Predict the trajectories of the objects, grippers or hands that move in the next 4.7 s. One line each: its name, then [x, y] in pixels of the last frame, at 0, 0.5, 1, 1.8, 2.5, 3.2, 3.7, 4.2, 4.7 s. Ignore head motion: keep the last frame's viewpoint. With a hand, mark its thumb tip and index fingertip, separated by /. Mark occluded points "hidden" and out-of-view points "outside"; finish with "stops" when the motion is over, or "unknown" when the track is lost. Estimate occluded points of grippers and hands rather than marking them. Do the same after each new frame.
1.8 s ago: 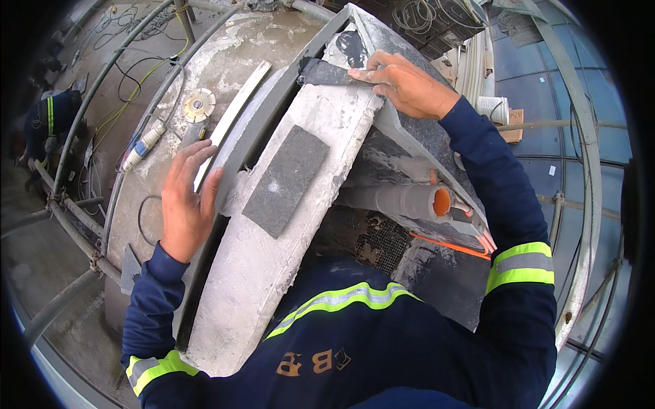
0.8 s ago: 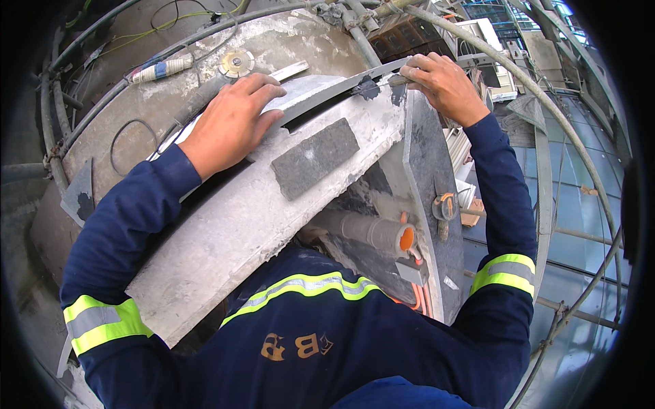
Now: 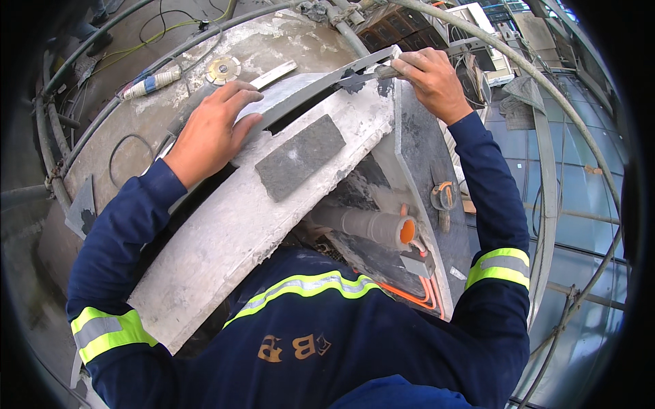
narrow putty knife: [385, 72] [398, 65] [391, 56] [401, 77] [397, 111] [388, 108] [398, 124] [388, 120] [388, 98]
right hand: [410, 72]/[394, 61] [422, 65]/[407, 54] [405, 57]/[391, 50] [421, 88]/[414, 70] [410, 109]/[398, 117] [399, 109]/[389, 114] [406, 132]/[395, 124] [384, 132]/[391, 118] [385, 105]/[392, 96]

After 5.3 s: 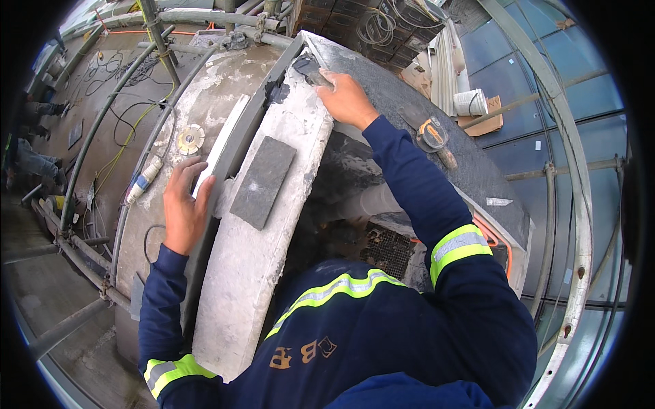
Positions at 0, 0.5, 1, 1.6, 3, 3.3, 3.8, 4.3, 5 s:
narrow putty knife: [320, 80] [334, 97] [330, 93] [326, 86] [327, 93] [326, 85] [320, 77] [317, 66] [318, 66]
right hand: [319, 88]/[323, 70] [337, 108]/[341, 92] [332, 105]/[337, 89] [328, 94]/[333, 82] [326, 101]/[331, 87] [325, 94]/[331, 80] [319, 85]/[325, 72] [314, 73]/[321, 64] [315, 74]/[319, 62]

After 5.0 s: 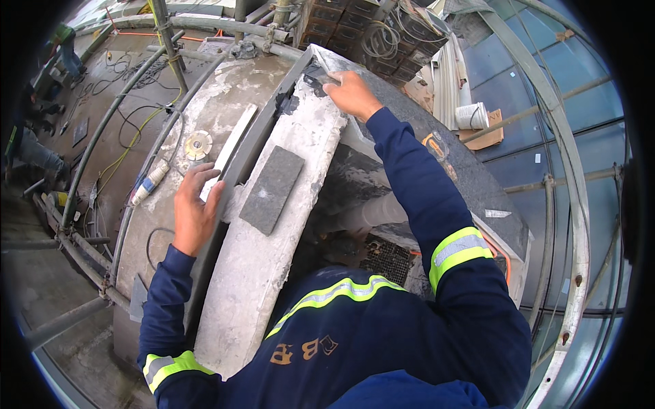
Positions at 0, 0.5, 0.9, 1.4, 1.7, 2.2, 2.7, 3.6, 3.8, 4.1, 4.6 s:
narrow putty knife: [330, 80] [429, 164] [511, 218] [501, 271] [507, 271] [515, 270] [503, 247] [525, 288] [518, 301] [511, 297] [512, 260]
wide triangular scraper: [443, 164] [443, 164] [443, 164] [443, 164] [433, 151] [419, 134] [388, 137] [542, 186] [530, 250] [491, 275] [486, 254]
grey and orange tape measure: [436, 147] [436, 147] [442, 152] [473, 146] [465, 161] [476, 167] stops
left hand: [219, 183]/[216, 172] [218, 169]/[217, 149] [423, 172]/[442, 148] [457, 160]/[472, 138] [453, 169]/[465, 145] [421, 158]/[411, 130] [396, 156]/[397, 117] [530, 186]/[524, 172] [520, 249]/[514, 247] [487, 276]/[476, 276] [483, 263]/[477, 261]
right hand: [327, 88]/[331, 76] [425, 192]/[444, 164] [495, 232]/[509, 227] [491, 277]/[501, 277] [496, 278]/[506, 281] [502, 276]/[515, 279] [493, 259]/[505, 258] [509, 295]/[520, 299] [507, 305]/[514, 307] [508, 309]/[509, 297] [506, 274]/[514, 261]

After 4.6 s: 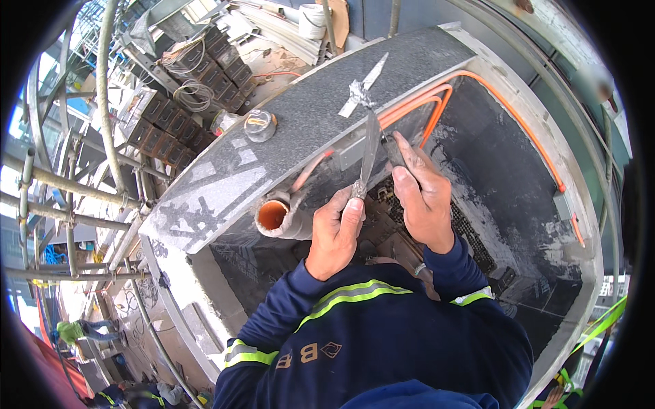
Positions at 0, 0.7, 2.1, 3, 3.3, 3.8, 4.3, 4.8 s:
narrow putty knife: [388, 143] [343, 172] [283, 173] [274, 178] [271, 170] [288, 183] [288, 176] [307, 192]
wide triangular scraper: [366, 169] [302, 175] [225, 201] [229, 214] [235, 220] [240, 216] [230, 214] [263, 219]
left hand: [357, 200]/[364, 192] [300, 203]/[313, 197] [236, 229]/[260, 203] [240, 240]/[256, 212] [242, 248]/[269, 221] [242, 241]/[265, 219] [239, 239]/[255, 219] [285, 234]/[279, 222]
right hand: [401, 170]/[396, 135] [365, 202]/[349, 165] [304, 197]/[291, 165] [290, 201]/[282, 167] [293, 168]/[284, 202] [309, 183]/[289, 210] [302, 190]/[284, 180] [290, 186]/[285, 180]

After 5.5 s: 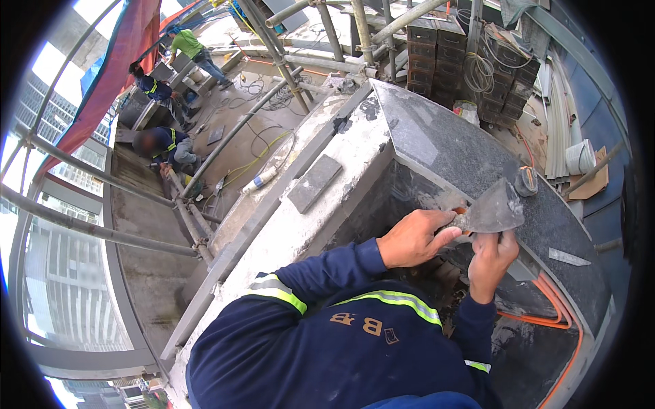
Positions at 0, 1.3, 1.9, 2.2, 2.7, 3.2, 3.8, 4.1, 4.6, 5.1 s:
narrow putty knife: [497, 233] [502, 220] [511, 216] [526, 261] [511, 258] [519, 264] [500, 245] [485, 233] [464, 212] [447, 163]
wide triangular scraper: [481, 216] [472, 168] [493, 210] [482, 187] [496, 216] [494, 209] [467, 175] [440, 170] [423, 180] [363, 182]
left hand: [457, 229]/[453, 220] [455, 188]/[457, 188] [471, 219]/[473, 222] [465, 198]/[460, 211] [483, 223]/[479, 234] [473, 222]/[473, 218] [448, 197]/[443, 182] [424, 195]/[414, 177] [406, 208]/[400, 183] [348, 205]/[336, 187]
right hand: [488, 223]/[492, 205] [487, 236]/[508, 220] [493, 226]/[517, 213] [506, 272]/[522, 256] [495, 281]/[515, 264] [504, 276]/[515, 264] [485, 263]/[497, 248] [483, 254]/[486, 234] [463, 234]/[466, 218] [453, 182]/[456, 163]

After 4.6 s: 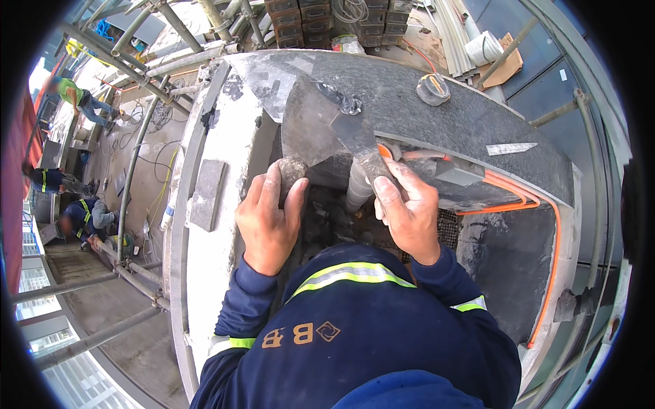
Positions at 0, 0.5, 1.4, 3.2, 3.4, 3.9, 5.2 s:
narrow putty knife: [368, 156] [324, 112] [235, 113] [233, 104] [235, 108] [240, 100] [213, 117]
wide triangular scraper: [305, 143] [245, 176] [166, 224] [171, 222] stops
left hand: [301, 182]/[280, 161] [243, 207]/[222, 195] [170, 244]/[160, 243] [175, 244]/[164, 242] [175, 246]/[165, 243] [174, 243]/[165, 242] [182, 244]/[167, 239]
right hand: [378, 181]/[374, 160] [338, 132]/[336, 107] [246, 123]/[243, 108] [250, 104]/[241, 97] [252, 111]/[239, 105] [257, 102]/[243, 96] [222, 116]/[212, 107]

